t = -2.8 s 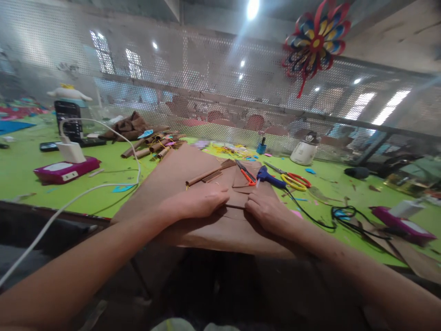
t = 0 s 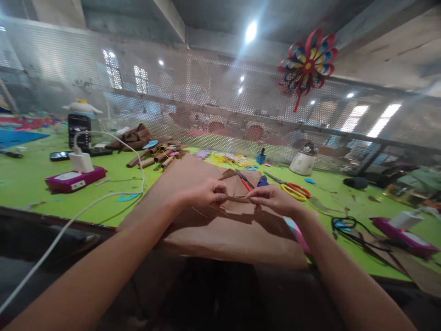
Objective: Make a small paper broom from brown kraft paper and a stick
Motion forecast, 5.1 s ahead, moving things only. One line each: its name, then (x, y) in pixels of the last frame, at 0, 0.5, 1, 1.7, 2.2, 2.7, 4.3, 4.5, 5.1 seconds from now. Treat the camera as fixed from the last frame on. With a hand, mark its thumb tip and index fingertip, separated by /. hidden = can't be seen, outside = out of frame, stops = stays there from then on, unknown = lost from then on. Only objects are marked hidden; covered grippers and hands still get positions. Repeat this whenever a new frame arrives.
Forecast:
small folded brown paper strip: (238, 199) (236, 205) (233, 209) (235, 207) (233, 212) (236, 209) (239, 198) (237, 198) (234, 198)
left hand: (229, 200)/(224, 204) (240, 211)/(239, 218) (231, 211)/(232, 213) (228, 213)/(226, 216) (221, 211)/(220, 215) (227, 206)/(226, 214) (228, 200)/(227, 205) (228, 201)/(225, 205) (219, 198)/(220, 201)
right hand: (251, 200)/(248, 202) (246, 209)/(242, 207) (239, 214)/(236, 217) (241, 214)/(242, 219) (247, 216)/(246, 221) (249, 219)/(246, 222) (241, 200)/(240, 204) (242, 200)/(241, 205) (245, 200)/(245, 201)

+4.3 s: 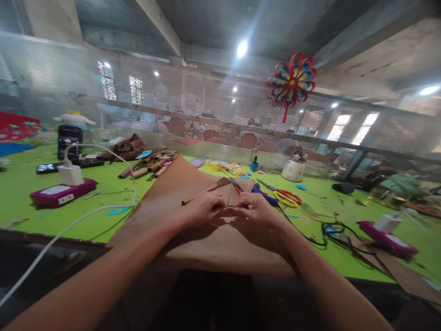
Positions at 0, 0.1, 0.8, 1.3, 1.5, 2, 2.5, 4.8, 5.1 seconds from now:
small folded brown paper strip: (232, 208) (231, 208) (227, 208) (233, 199) (237, 204) (230, 214) (227, 215) (226, 209) (229, 212)
left hand: (222, 210)/(221, 215) (221, 211)/(219, 215) (213, 208)/(214, 211) (221, 202)/(218, 209) (225, 208)/(221, 216) (229, 211)/(228, 215) (224, 218)/(223, 221) (227, 213)/(222, 219) (224, 216)/(220, 221)
right hand: (234, 210)/(233, 214) (235, 210)/(235, 215) (238, 209)/(238, 211) (247, 196)/(241, 195) (241, 212)/(233, 201) (234, 221)/(232, 223) (233, 219)/(229, 224) (227, 211)/(232, 217) (232, 215)/(238, 220)

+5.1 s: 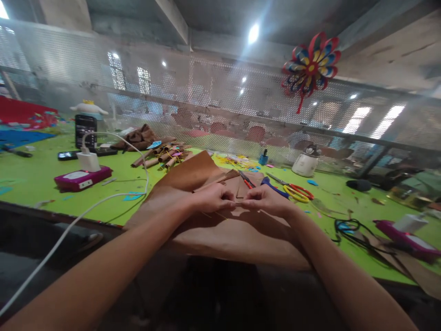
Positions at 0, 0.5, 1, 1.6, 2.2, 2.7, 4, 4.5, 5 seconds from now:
small folded brown paper strip: (239, 202) (236, 201) (241, 196) (247, 196) (234, 210) stops
left hand: (234, 206)/(230, 210) (236, 205)/(227, 210) (230, 189)/(225, 197) (239, 199)/(235, 206) (237, 208)/(234, 211) (230, 210)/(229, 212) (229, 210)/(225, 213) (229, 206)/(231, 209) (231, 209)/(233, 211)
right hand: (243, 205)/(248, 210) (240, 204)/(246, 211) (248, 197)/(253, 204) (249, 202)/(240, 194) (240, 212)/(236, 216) (240, 211)/(237, 214) (248, 213)/(250, 216) (239, 211)/(238, 213) (239, 210)/(237, 215)

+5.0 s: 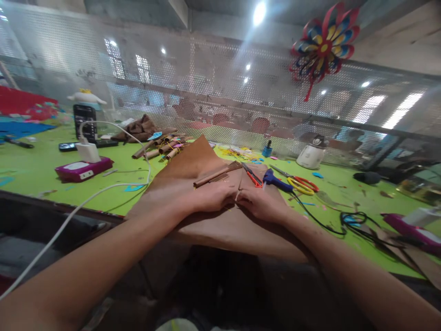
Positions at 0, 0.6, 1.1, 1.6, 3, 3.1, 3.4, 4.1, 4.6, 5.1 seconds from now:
small folded brown paper strip: (236, 200) (237, 201) (238, 204) (237, 204) (242, 186) (241, 187) (241, 188) (242, 183) (245, 181) (246, 191)
right hand: (241, 202)/(238, 206) (244, 204)/(238, 205) (249, 205)/(245, 206) (250, 207)/(247, 208) (246, 188)/(243, 186) (243, 188)/(244, 194) (245, 188)/(246, 194) (253, 178)/(251, 190) (255, 184)/(246, 176) (249, 192)/(247, 195)

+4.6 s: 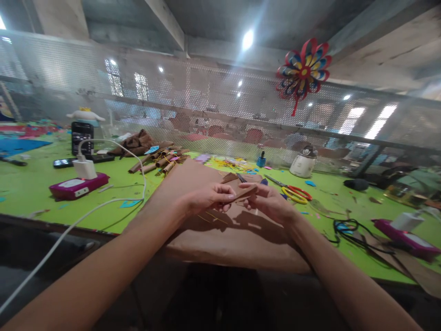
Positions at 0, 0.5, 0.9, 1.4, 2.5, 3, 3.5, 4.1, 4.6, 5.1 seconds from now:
small folded brown paper strip: (241, 194) (242, 203) (243, 219) (236, 214) (238, 212) (239, 217) (238, 217) (238, 217) (238, 193) (238, 189)
left hand: (237, 198)/(234, 203) (241, 202)/(241, 208) (236, 196)/(239, 202) (232, 215)/(232, 216) (230, 216)/(231, 221) (228, 217)/(227, 221) (229, 218)/(229, 221) (225, 216)/(229, 221) (241, 195)/(236, 206) (243, 192)/(240, 198)
right hand: (251, 197)/(242, 188) (245, 204)/(243, 207) (242, 215)/(243, 221) (242, 216)/(242, 221) (244, 215)/(244, 222) (251, 217)/(249, 224) (254, 222)/(251, 225) (254, 225)/(253, 228) (248, 198)/(241, 195) (240, 189)/(240, 190)

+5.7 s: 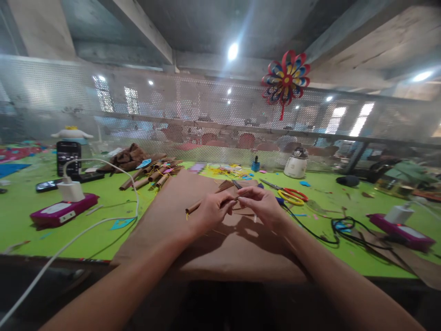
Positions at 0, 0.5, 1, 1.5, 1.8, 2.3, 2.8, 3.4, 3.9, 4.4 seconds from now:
small folded brown paper strip: (234, 200) (234, 204) (236, 201) (239, 199) (243, 196) (241, 198) (239, 203) (236, 214) (230, 202) (232, 201)
left hand: (235, 203)/(233, 211) (235, 205)/(237, 207) (235, 208)/(234, 210) (234, 206)/(238, 207) (227, 207)/(232, 208) (235, 204)/(234, 212) (242, 209)/(239, 214) (242, 210)/(238, 215) (232, 199)/(227, 198) (233, 202)/(231, 199)
right hand: (240, 201)/(239, 195) (240, 204)/(239, 198) (241, 206)/(240, 196) (250, 194)/(249, 196) (257, 191)/(255, 193) (249, 194)/(250, 196) (242, 201)/(244, 203) (243, 195)/(246, 208) (231, 214)/(237, 227) (232, 214)/(239, 227)

